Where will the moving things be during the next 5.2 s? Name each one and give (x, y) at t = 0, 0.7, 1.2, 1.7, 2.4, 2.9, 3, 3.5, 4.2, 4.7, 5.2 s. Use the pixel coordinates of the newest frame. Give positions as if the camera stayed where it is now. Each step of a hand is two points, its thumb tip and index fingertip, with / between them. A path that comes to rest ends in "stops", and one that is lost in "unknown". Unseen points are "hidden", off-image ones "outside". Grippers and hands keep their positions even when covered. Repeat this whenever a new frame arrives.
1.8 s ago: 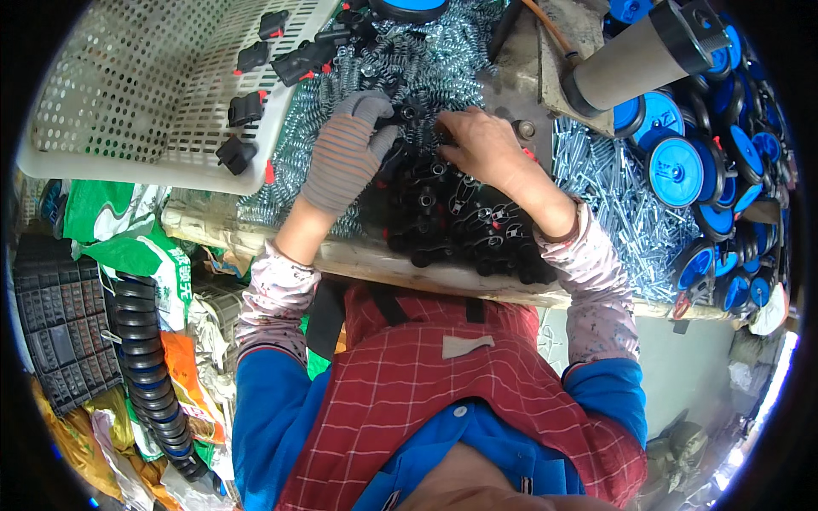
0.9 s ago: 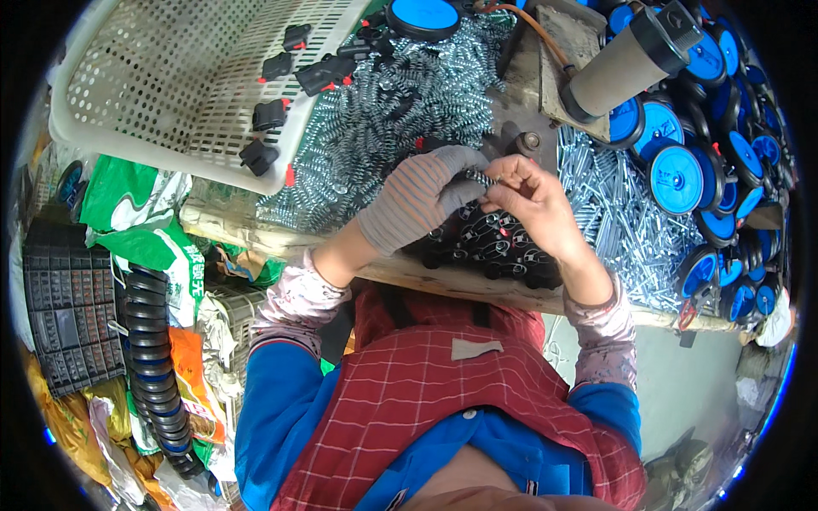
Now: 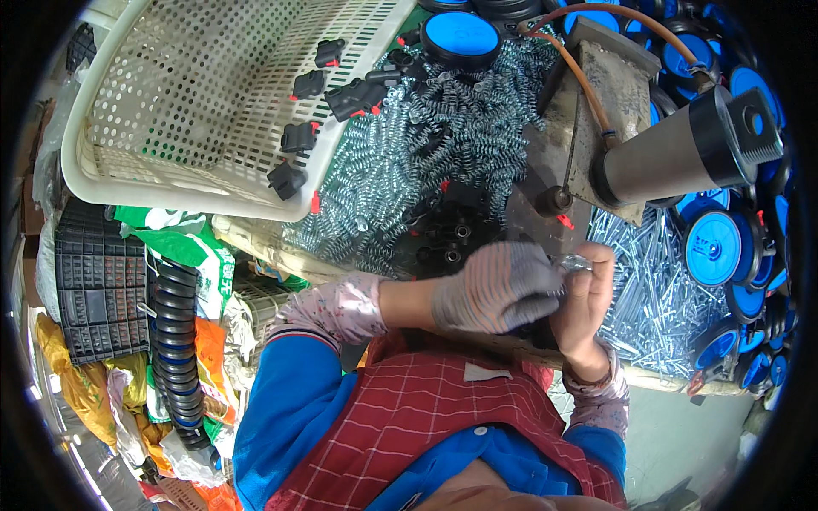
black plastic housing with red tab: (286, 180) (286, 180) (286, 180) (286, 180) (286, 180) (286, 180) (286, 180) (286, 180) (288, 178) (336, 218) (344, 219)
black plastic housing with red tab: (299, 137) (299, 137) (299, 137) (299, 137) (299, 137) (299, 137) (299, 137) (299, 137) hidden hidden (332, 205)
black plastic housing with red tab: (383, 78) (406, 58) (416, 161) (417, 168) (362, 192) (360, 246) (368, 258) (347, 276) hidden hidden hidden
small metal spring: (575, 263) (574, 232) (456, 178) (439, 175) hidden hidden hidden hidden hidden hidden hidden
left hand: (550, 307)/(556, 283) (398, 77)/(412, 46) (409, 183)/(424, 146) (421, 180)/(427, 152) (384, 196)/(368, 151) (362, 225)/(387, 207) (367, 236)/(398, 221) (358, 282)/(371, 262) (378, 290)/(375, 268) (328, 218)/(320, 195) (337, 220)/(300, 194)
right hand: (569, 268)/(572, 253) (571, 241)/(575, 228) (458, 186)/(456, 162) (442, 185)/(437, 167) (457, 173)/(459, 140) (425, 217)/(423, 206) (407, 242)/(399, 225) (409, 315)/(377, 288) (316, 184)/(280, 161) (355, 226)/(320, 193) (347, 189)/(345, 181)

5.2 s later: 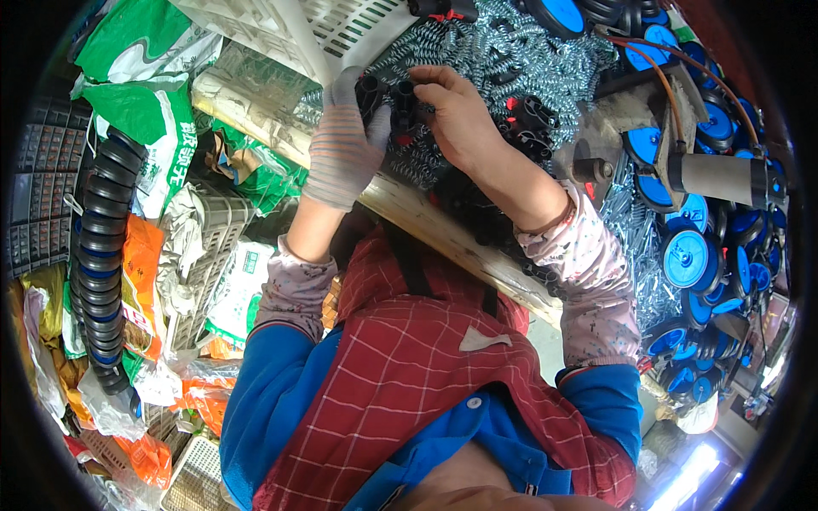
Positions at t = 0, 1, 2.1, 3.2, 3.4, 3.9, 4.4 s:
black plastic housing with red tab: (404, 110) (336, 150) (323, 166) hidden hidden hidden hidden
black plastic housing with red tab: (369, 96) (332, 128) (312, 140) hidden hidden hidden hidden
black plastic housing with red tab: (461, 9) (461, 9) (461, 9) (461, 9) (461, 7) outside (452, 36)
left hand: (389, 110)/(356, 66) (338, 159)/(312, 111) (330, 169)/(298, 130) (440, 181)/(442, 139) (433, 155)/(429, 93) (446, 5)/outside (441, 26)/(443, 4)
right hand: (413, 82)/(406, 73) (378, 129)/(373, 110) (378, 131)/(368, 119) (476, 56)/(481, 11) (461, 24)/outside (480, 14)/outside (439, 56)/(441, 12)

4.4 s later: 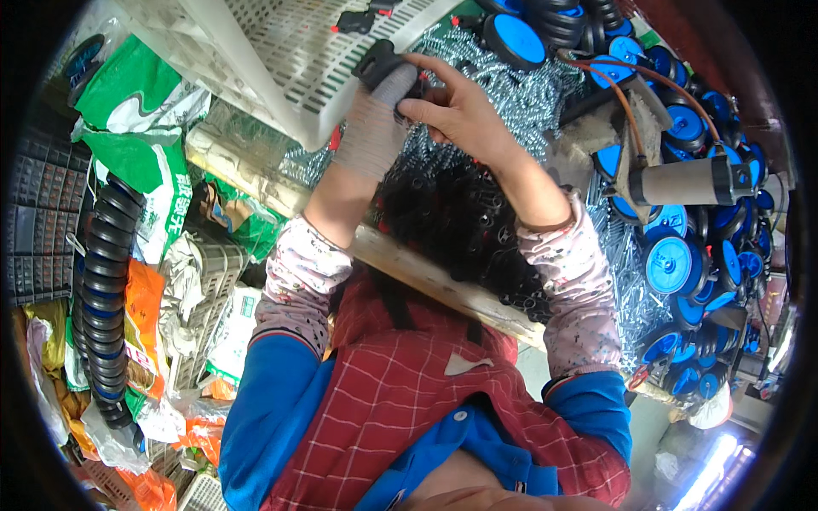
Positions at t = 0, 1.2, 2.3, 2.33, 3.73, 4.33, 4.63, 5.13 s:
black plastic housing with red tab: (378, 64) (309, 195) (367, 162) (367, 158) (411, 137) hidden hidden hidden
black plastic housing with red tab: (414, 89) (322, 176) hidden hidden hidden hidden hidden hidden
left hand: (403, 80)/(404, 57) (330, 198)/(307, 165) (388, 186)/(390, 169) (390, 183)/(388, 163) (421, 165)/(428, 144) (444, 161)/(441, 132) (415, 182)/(409, 149) (443, 164)/(431, 136)
right hand: (402, 111)/(402, 66) (369, 166)/(384, 152) (404, 137)/(416, 121) (403, 136)/(415, 118) (471, 140)/(469, 125) (317, 183)/(301, 175) (291, 185)/(291, 182) (486, 123)/(488, 104)

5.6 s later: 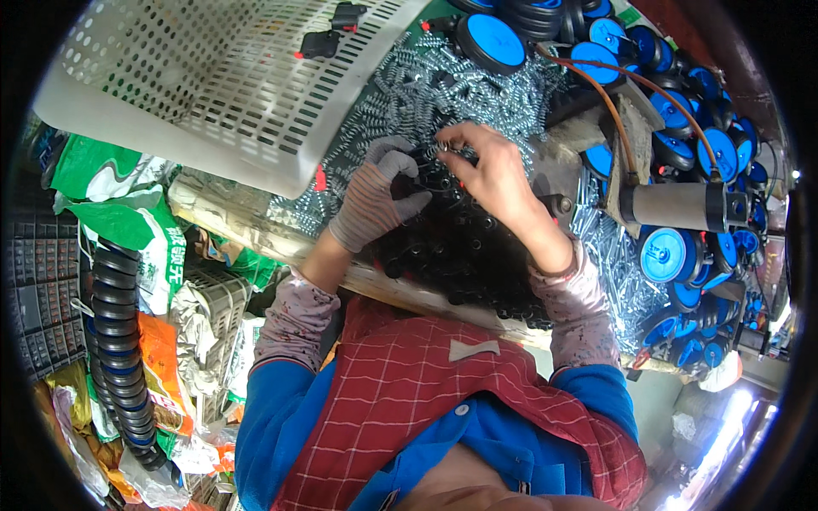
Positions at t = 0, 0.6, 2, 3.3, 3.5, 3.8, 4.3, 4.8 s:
black plastic housing with red tab: (318, 45) (318, 45) (319, 156) (356, 234) (349, 232) (347, 222) (356, 214) (382, 217)
black plastic housing with red tab: (348, 15) (348, 15) (339, 137) (319, 216) (313, 214) (310, 206) (320, 197) (391, 179)
left hand: (425, 199)/(413, 170) (385, 105)/(383, 94) (355, 165)/(328, 124) (363, 238)/(340, 218) (359, 234)/(333, 214) (358, 225)/(329, 207) (367, 215)/(338, 195) (411, 214)/(390, 185)
right hand: (445, 161)/(445, 140) (381, 28)/(367, 1) (369, 112)/(330, 83) (348, 154)/(345, 149) (352, 149)/(347, 141) (390, 148)/(382, 133) (399, 174)/(398, 158) (503, 213)/(519, 203)

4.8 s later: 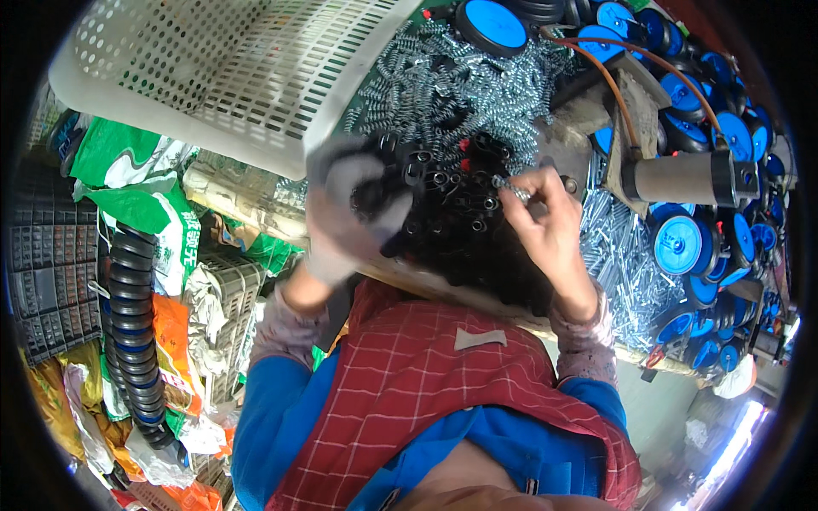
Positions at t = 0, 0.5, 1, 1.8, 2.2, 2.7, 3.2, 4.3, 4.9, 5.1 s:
black plastic housing with red tab: (441, 13) (441, 13) (426, 3) (454, 256) hidden hidden hidden hidden hidden hidden
stack of blue and black wheels: outside outside outside outside outside outside outside (379, 60) (362, 98) (357, 104)
white tie string: hidden hidden hidden hidden hidden hidden hidden (429, 71) (485, 300) (600, 318)
blue wheel with black tire: hidden hidden hidden hidden hidden hidden hidden (415, 71) (349, 108) (339, 110)
left hand: (404, 192)/(379, 161) (431, 101)/(443, 88) (424, 11)/outside (454, 219)/(472, 226) (443, 48)/(447, 44) outside outside (307, 60)/(300, 45) (339, 107)/(311, 58) (332, 101)/(304, 58)
right hand: (500, 191)/(516, 181) (537, 237)/(549, 225) (535, 237)/(543, 222) (481, 273)/(475, 224) (501, 139)/(513, 120) (508, 249)/(511, 223) (512, 205)/(527, 166) (432, 75)/(442, 80) (540, 326)/(529, 307) (613, 355)/(609, 343)

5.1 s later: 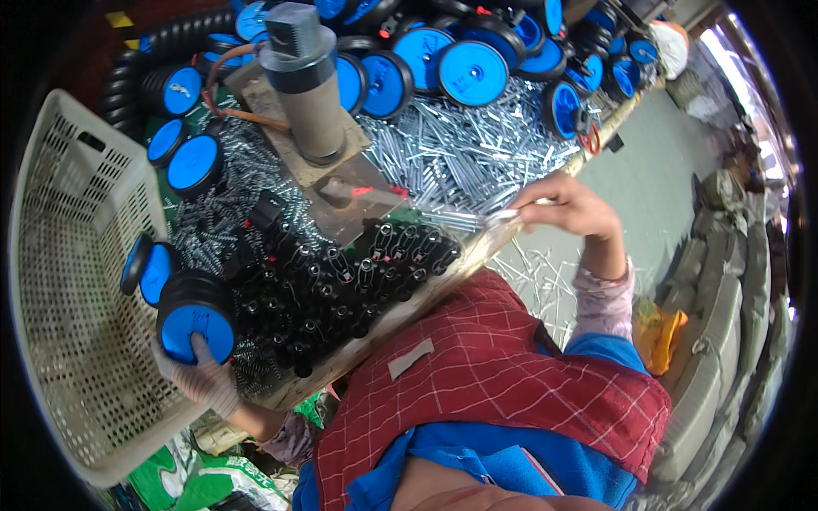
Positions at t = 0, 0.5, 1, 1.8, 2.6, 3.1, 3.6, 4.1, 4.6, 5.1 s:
black plastic housing with red tab: (265, 211) (265, 211) (265, 211) (265, 211) (258, 201) (334, 189) (339, 194) hidden hidden hidden
blue wheel with black tire: (197, 333) (193, 335) (269, 305) (401, 245) (439, 157) (401, 143) (370, 164) (427, 46) hidden hidden
blue wheel with black tire: hidden hidden (182, 319) (182, 319) (182, 319) (182, 319) (182, 319) (184, 312) (183, 312) (336, 249)
metal axle pin: hidden hidden hidden (405, 242) (427, 176) (371, 153) hidden hidden hidden hidden
left hand: (189, 335)/(151, 337) (184, 335)/(153, 342) (246, 335)/(229, 316) (382, 265)/(373, 235) (274, 224)/(251, 189) (340, 191)/(332, 187) (329, 211)/(317, 201) (173, 313)/(158, 325) (171, 317)/(166, 317) (317, 266)/(308, 239)
right hand: (520, 223)/(508, 219) (549, 168)/(548, 161) (503, 135)/(508, 127) (469, 303)/(402, 230) (461, 157)/(452, 153) (408, 155)/(405, 144) (365, 189)/(369, 144) (466, 34)/(455, 40) (432, 154)/(434, 148) (386, 236)/(354, 230)

